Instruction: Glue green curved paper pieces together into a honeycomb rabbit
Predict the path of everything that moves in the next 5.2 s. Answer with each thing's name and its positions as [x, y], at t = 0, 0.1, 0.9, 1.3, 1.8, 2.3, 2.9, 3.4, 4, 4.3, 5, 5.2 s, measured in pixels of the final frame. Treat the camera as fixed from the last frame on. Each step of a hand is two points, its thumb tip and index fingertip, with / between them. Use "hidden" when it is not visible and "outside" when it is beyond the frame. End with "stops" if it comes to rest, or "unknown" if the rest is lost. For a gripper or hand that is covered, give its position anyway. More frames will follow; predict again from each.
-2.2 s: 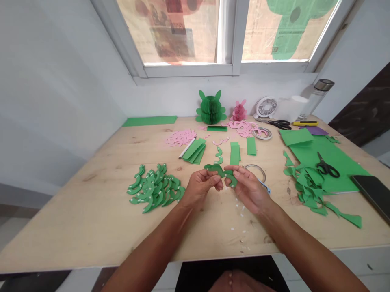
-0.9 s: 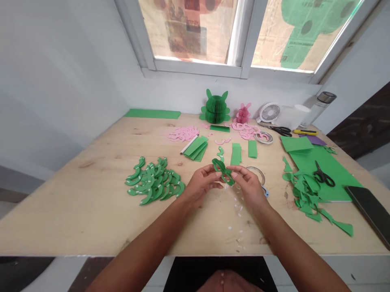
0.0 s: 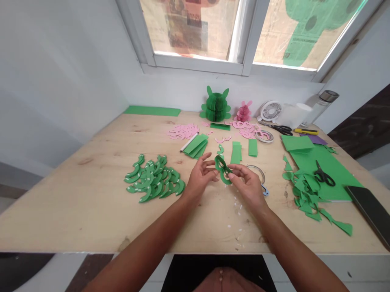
left hand: [219, 171]/[212, 155] [215, 168]/[212, 156] [219, 173]/[221, 175] [219, 173]/[221, 175] [219, 173]/[221, 173] [218, 174]/[221, 173] [217, 174]/[220, 175] stops

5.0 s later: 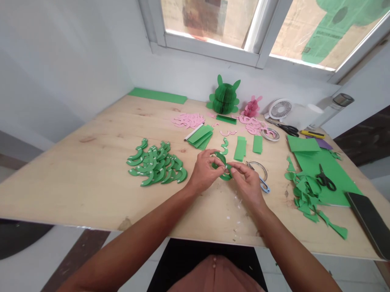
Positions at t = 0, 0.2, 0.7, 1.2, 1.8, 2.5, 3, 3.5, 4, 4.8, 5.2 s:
left hand: [222, 168]/[225, 169] [221, 168]/[225, 170] [221, 168]/[225, 170] [224, 169]/[225, 170] [226, 168]/[227, 170] [227, 169]/[228, 172] [228, 169]/[228, 173] [226, 169]/[226, 174] [220, 161]/[220, 154] [221, 162]/[220, 155] [224, 164]/[221, 158]

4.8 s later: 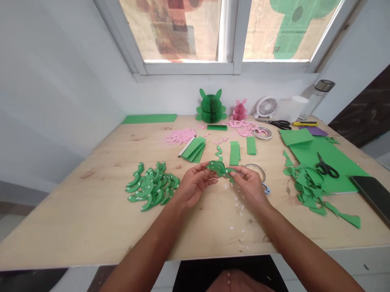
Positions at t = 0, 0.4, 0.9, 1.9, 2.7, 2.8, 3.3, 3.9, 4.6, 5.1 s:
green curved paper stack: [219, 170] [219, 170] [218, 172] [221, 182] [223, 182] [223, 183] [224, 184] [224, 184] [222, 182] [221, 181]
left hand: [212, 172]/[211, 165] [215, 173]/[213, 168] [212, 170]/[210, 171] [222, 180]/[223, 177] [222, 181]/[223, 178] [223, 181]/[223, 179] [223, 181]/[225, 180] [223, 181]/[224, 180] [220, 175]/[220, 174] [220, 175]/[220, 173]
right hand: [229, 172]/[226, 169] [229, 173]/[224, 171] [232, 171]/[229, 166] [225, 182]/[230, 194] [226, 180]/[227, 184] [227, 179]/[228, 184] [229, 178]/[229, 185] [230, 179]/[229, 185] [231, 172]/[226, 173] [224, 181]/[223, 174]

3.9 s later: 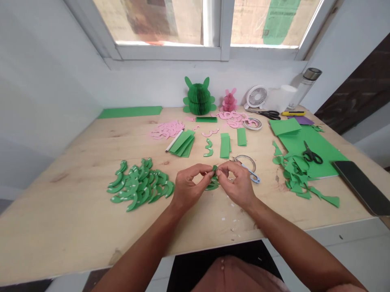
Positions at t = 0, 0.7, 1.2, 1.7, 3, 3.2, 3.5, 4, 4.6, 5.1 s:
green curved paper stack: [214, 178] [211, 176] [210, 174] [209, 173] [207, 173] [208, 173] [208, 173] [212, 170] [213, 172] [211, 167]
left hand: [212, 174]/[214, 173] [209, 168]/[209, 168] [209, 168]/[209, 167] [205, 165]/[206, 165] [206, 166]/[205, 166] [206, 166]/[206, 167] [207, 167]/[207, 167] [215, 177]/[214, 168] [216, 178]/[215, 169] [212, 173]/[209, 168]
right hand: [219, 172]/[218, 178] [221, 165]/[216, 166] [214, 174]/[212, 167] [218, 168]/[214, 165] [212, 176]/[207, 173] [212, 177]/[208, 176] [213, 175]/[207, 178] [216, 173]/[211, 177] [219, 171]/[214, 177] [222, 168]/[218, 165]

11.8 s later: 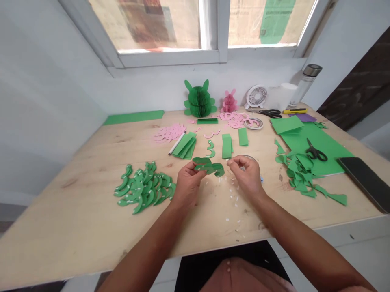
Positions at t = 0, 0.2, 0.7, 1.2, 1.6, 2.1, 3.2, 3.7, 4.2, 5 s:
left hand: [211, 170]/[207, 164] [209, 170]/[205, 164] [207, 168]/[203, 166] [208, 172]/[205, 165] [209, 173]/[206, 166] [209, 171]/[208, 167] [211, 170]/[211, 164] [210, 170]/[210, 165] [215, 172]/[214, 170] [214, 173]/[215, 167]
right hand: [230, 162]/[229, 169] [233, 162]/[230, 161] [230, 160]/[225, 163] [219, 173]/[216, 165] [218, 174]/[214, 166] [218, 173]/[215, 166] [220, 169]/[217, 165] [217, 170]/[217, 165] [217, 170]/[218, 164] [218, 169]/[220, 171]

